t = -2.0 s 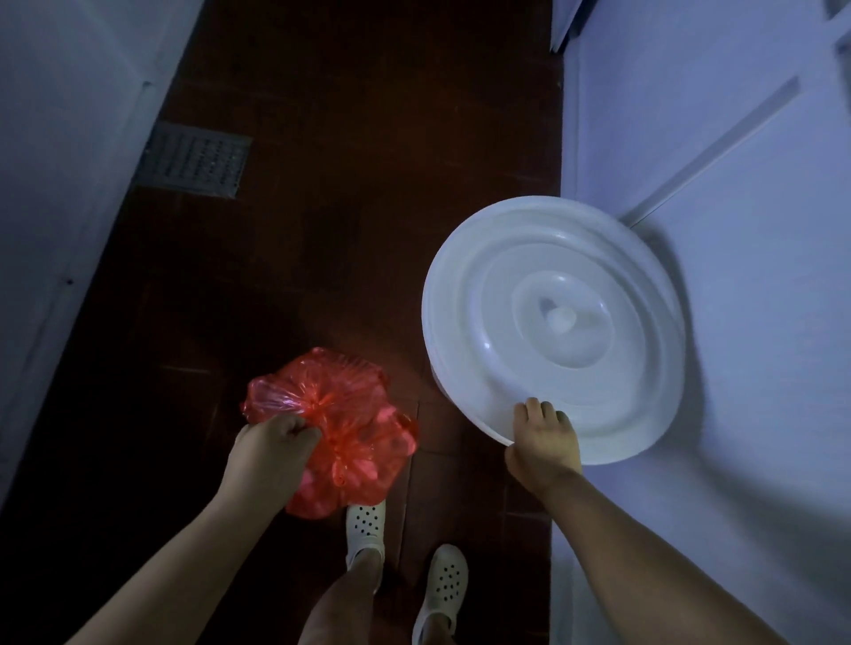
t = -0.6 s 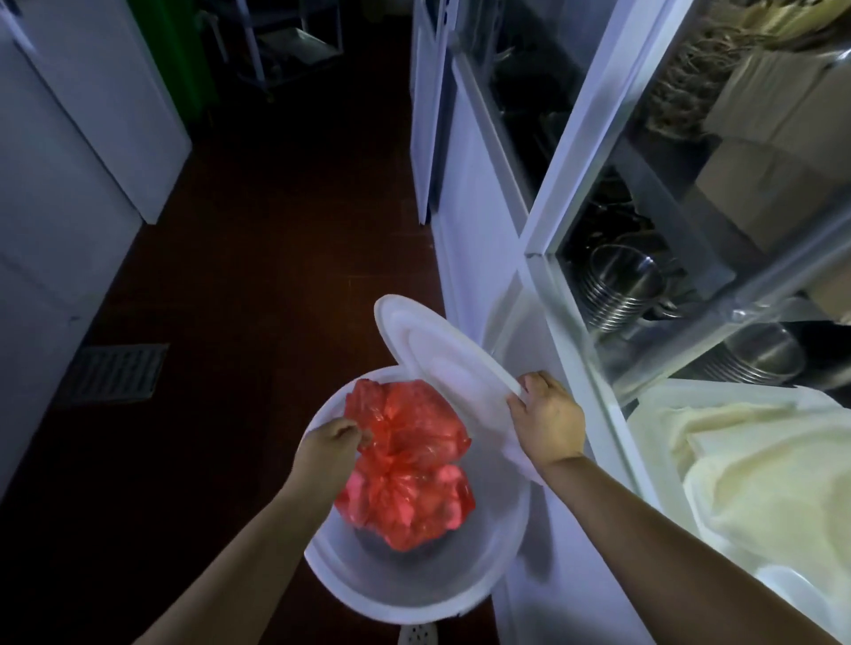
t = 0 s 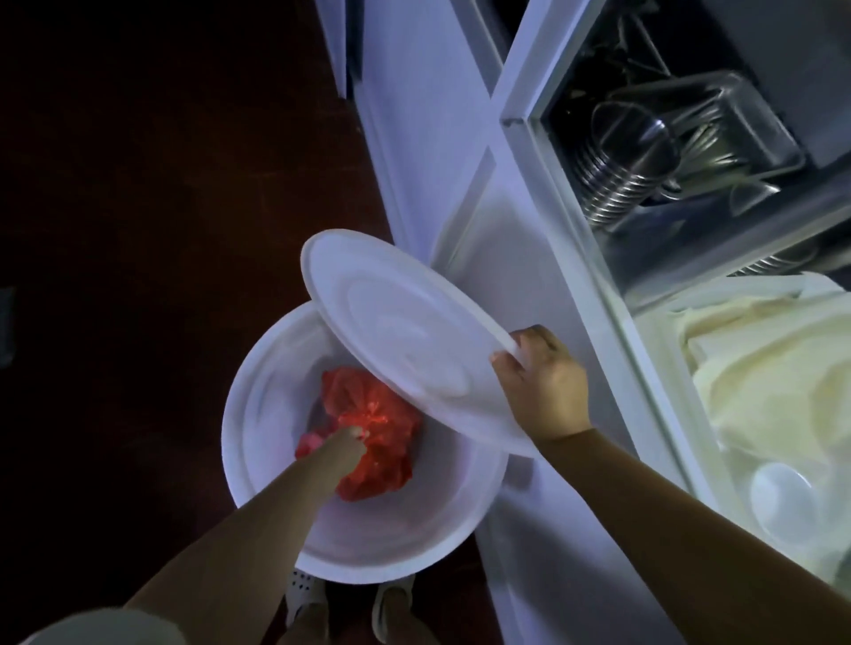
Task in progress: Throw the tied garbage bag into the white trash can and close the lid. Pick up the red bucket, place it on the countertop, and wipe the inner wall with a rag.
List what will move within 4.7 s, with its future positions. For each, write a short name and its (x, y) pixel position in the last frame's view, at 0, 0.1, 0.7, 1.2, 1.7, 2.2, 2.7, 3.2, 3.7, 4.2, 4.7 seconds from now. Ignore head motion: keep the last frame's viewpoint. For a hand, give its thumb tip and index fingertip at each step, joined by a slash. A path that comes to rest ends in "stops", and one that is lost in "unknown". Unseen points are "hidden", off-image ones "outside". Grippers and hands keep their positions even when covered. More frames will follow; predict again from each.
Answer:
tied red garbage bag: (366, 434) (359, 430) (228, 583) (228, 583) hidden hidden hidden hidden hidden hidden hidden
round white trash can lid: (415, 340) (411, 342) (381, 359) (386, 436) (382, 400) (390, 390) (386, 400) (386, 400) (386, 400) hidden hidden
left hand: (366, 442)/(370, 439) (350, 453)/(352, 439) (258, 394)/(250, 325) (272, 578)/(294, 536) (267, 580)/(274, 565) (273, 557)/(285, 547) (306, 601)/(320, 582) outside outside unknown
right hand: (501, 351)/(511, 349) (494, 353)/(504, 353) (426, 432)/(429, 428) (383, 596)/(375, 560) (377, 619)/(363, 590) (375, 602)/(369, 559) outside outside outside unknown

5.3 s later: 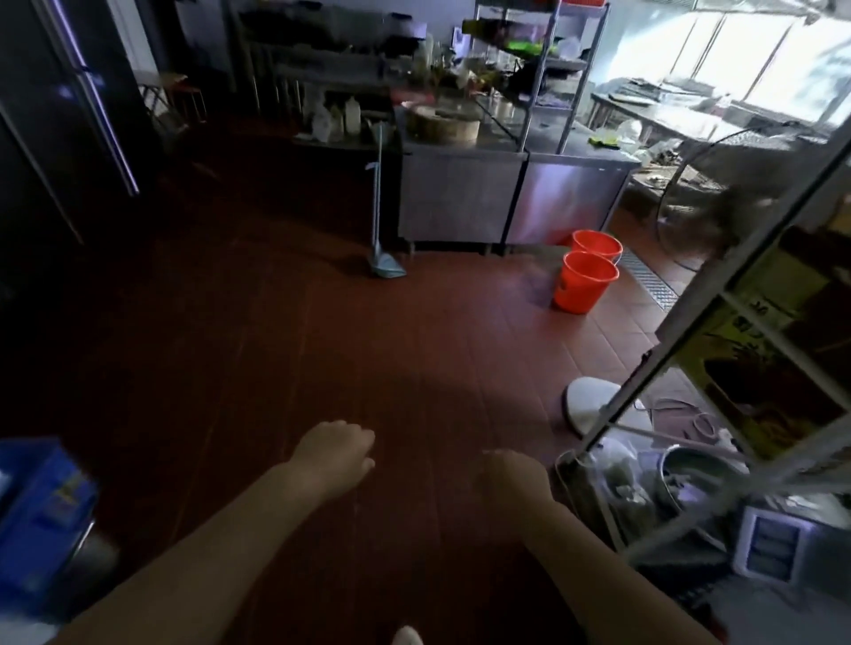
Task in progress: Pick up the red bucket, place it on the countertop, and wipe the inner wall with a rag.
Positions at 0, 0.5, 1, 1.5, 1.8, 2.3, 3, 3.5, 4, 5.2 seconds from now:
red plastic bucket: (584, 282) (584, 282) (584, 282) (584, 282) (584, 282) (584, 282) (584, 282) (579, 281) (584, 279) (681, 203)
left hand: (378, 453)/(370, 443) (436, 291)/(433, 290) (482, 212)/(480, 213) (526, 184)/(524, 186) (534, 176)/(533, 178) (556, 170)/(554, 173) (585, 206)/(584, 210) (570, 248)/(571, 249) (577, 244)/(575, 244) (663, 174)/(659, 173)
right hand: (475, 471)/(475, 469) (499, 308)/(497, 312) (529, 234)/(529, 240) (563, 205)/(564, 211) (570, 192)/(571, 198) (585, 188)/(585, 192) (620, 225)/(619, 228) (599, 268)/(605, 271) (609, 265)/(613, 269) (719, 182)/(724, 180)

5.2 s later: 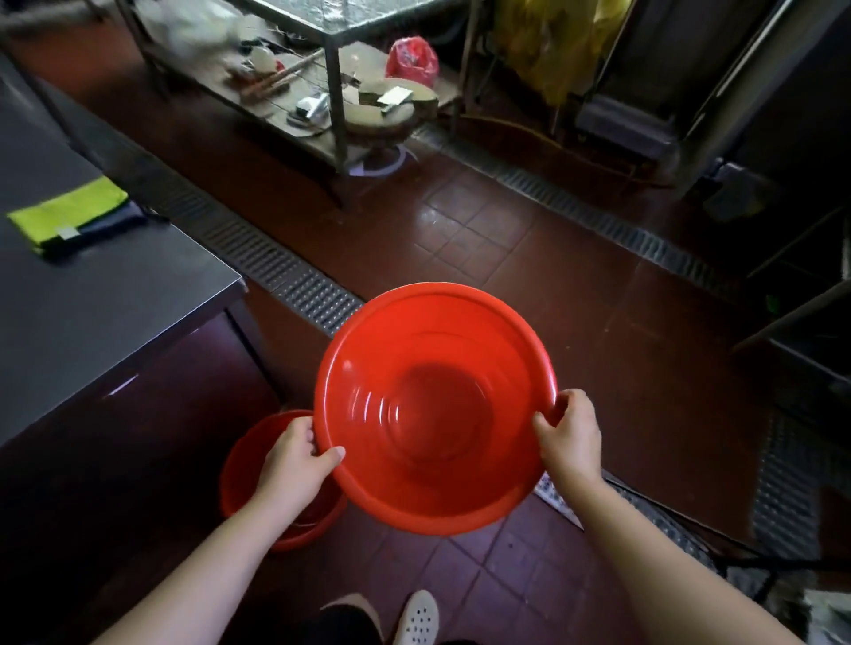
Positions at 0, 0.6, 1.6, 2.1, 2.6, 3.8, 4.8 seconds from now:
red plastic bucket: (436, 407) (385, 222) (112, 147) outside outside outside outside
yellow rag with dark trim: (74, 215) (74, 215) (74, 215) (74, 215) (74, 215) (60, 162) (30, 310)
left hand: (341, 449)/(322, 423) (312, 248)/(294, 227) (105, 167)/(69, 171) outside outside outside (21, 354)/outside
right hand: (538, 413)/(552, 407) (470, 195)/(478, 182) (197, 69)/(198, 48) (25, 87)/(16, 69) outside (6, 147)/(19, 123) (46, 326)/outside

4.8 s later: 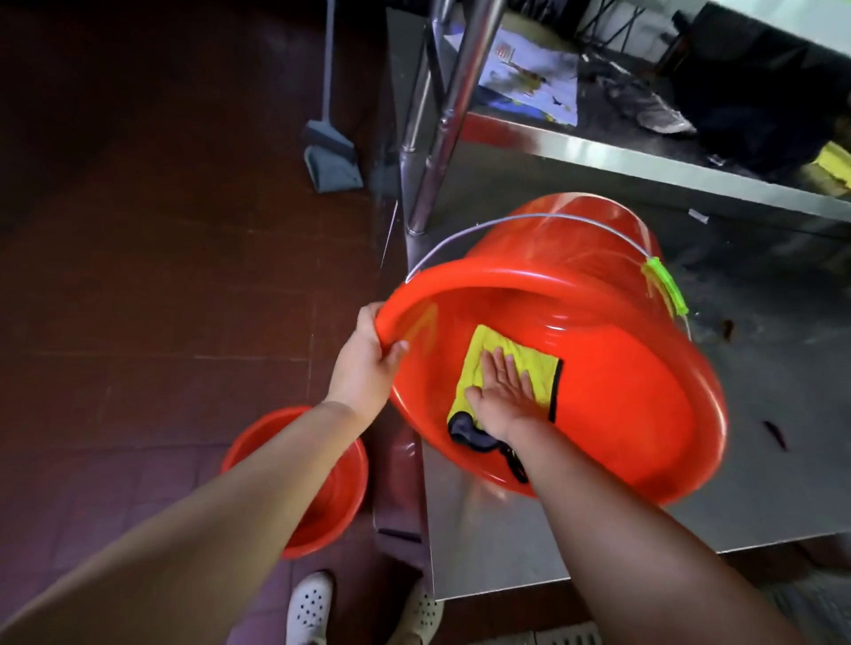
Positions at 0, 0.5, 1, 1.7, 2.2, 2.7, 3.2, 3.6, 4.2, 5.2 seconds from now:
red plastic bucket: (558, 348) (563, 363) (567, 346) (553, 355) (552, 356) (547, 340) (536, 329) (554, 332) (536, 340) (550, 352)
yellow rag with dark trim: (505, 388) (460, 408) (506, 332) (472, 373) (489, 350) (454, 371) (486, 330) (436, 380) (486, 337) (492, 348)
left hand: (403, 342)/(390, 312) (398, 384)/(385, 369) (391, 349)/(387, 341) (377, 382)/(371, 382) (384, 406)/(386, 383) (372, 378)/(367, 381) (383, 398)/(382, 384) (387, 389)/(379, 377) (377, 392)/(378, 371) (390, 381)/(386, 370)
right hand: (470, 385)/(487, 348) (422, 403)/(452, 363) (471, 327)/(496, 298) (434, 372)/(459, 329) (450, 339)/(476, 313) (418, 372)/(439, 329) (450, 321)/(469, 291) (401, 379)/(426, 333) (450, 328)/(471, 299) (456, 334)/(479, 308)

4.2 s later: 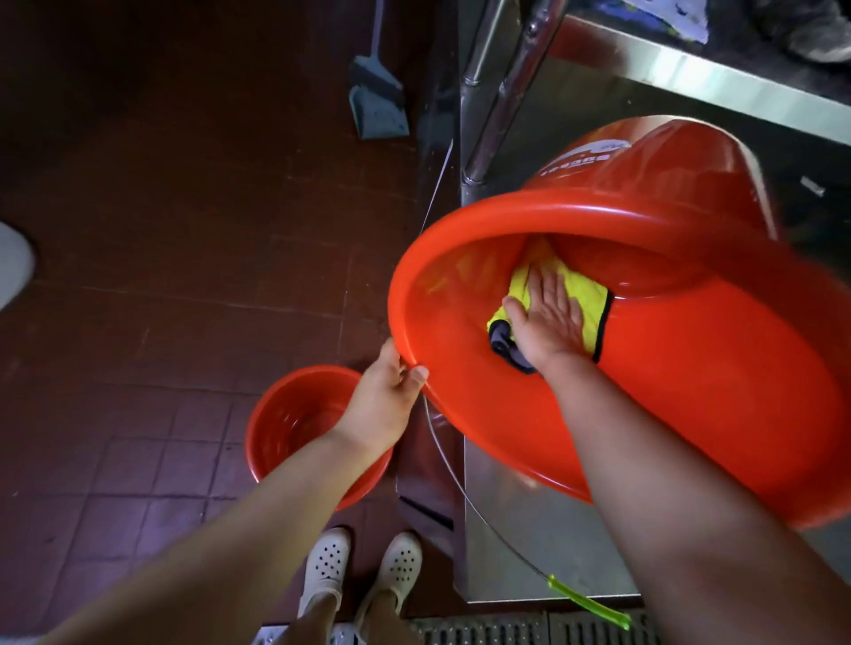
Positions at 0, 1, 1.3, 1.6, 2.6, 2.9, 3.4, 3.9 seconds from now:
red plastic bucket: (630, 322) (656, 340) (672, 344) (662, 317) (655, 327) (648, 321) (662, 347) (634, 308)
yellow rag with dark trim: (551, 311) (557, 326) (490, 398) (530, 343) (537, 337) (571, 313) (480, 377) (570, 307)
left hand: (423, 366)/(425, 341) (442, 355)/(437, 342) (445, 352)/(435, 349) (444, 309)/(439, 298) (425, 296)/(429, 278) (411, 287)/(420, 257) (418, 310)/(412, 280) (401, 286)/(398, 244)
right hand: (508, 298)/(536, 266) (515, 306)/(545, 277) (447, 407)/(482, 346) (492, 339)/(516, 290) (496, 330)/(525, 286) (529, 304)/(558, 271) (440, 379)/(478, 323) (527, 300)/(553, 268)

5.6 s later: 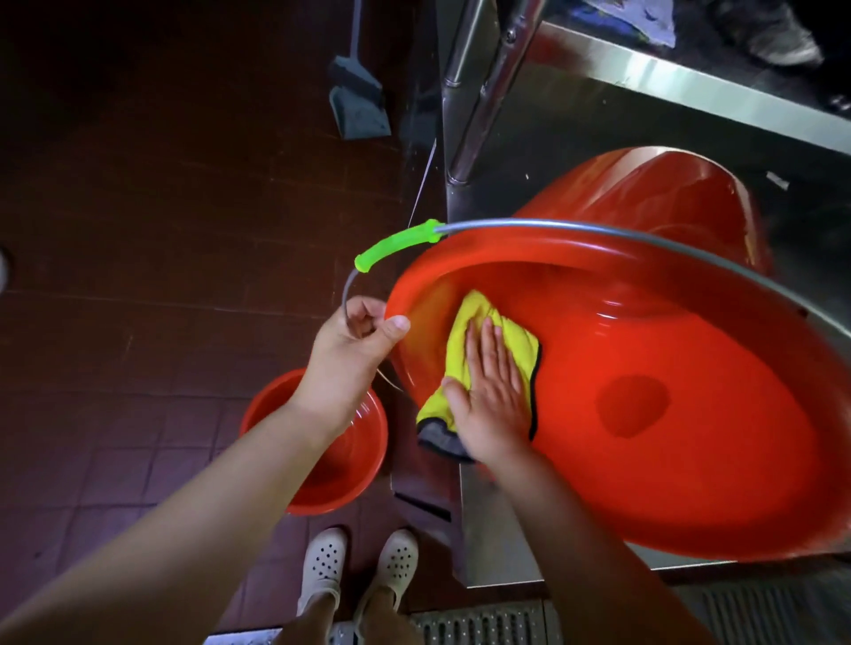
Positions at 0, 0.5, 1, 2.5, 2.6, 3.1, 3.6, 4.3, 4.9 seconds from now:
red plastic bucket: (630, 354) (612, 339) (615, 353) (594, 324) (593, 320) (608, 338) (608, 326) (631, 366) (634, 385)
yellow rag with dark trim: (481, 376) (548, 320) (469, 391) (532, 310) (531, 309) (459, 388) (549, 316) (510, 361) (519, 363)
left hand: (408, 320)/(393, 318) (423, 325)/(394, 264) (414, 346)/(403, 314) (388, 316)/(383, 312) (392, 359)/(392, 341) (399, 359)/(404, 340) (397, 326)/(393, 318) (405, 348)/(397, 337) (419, 390)/(415, 367)
right hand: (446, 376)/(475, 322) (508, 311)/(531, 278) (431, 396)/(459, 338) (495, 298)/(518, 267) (492, 299)/(515, 269) (422, 393)/(452, 335) (511, 310)/(534, 277) (469, 362)/(499, 313) (481, 354)/(512, 312)

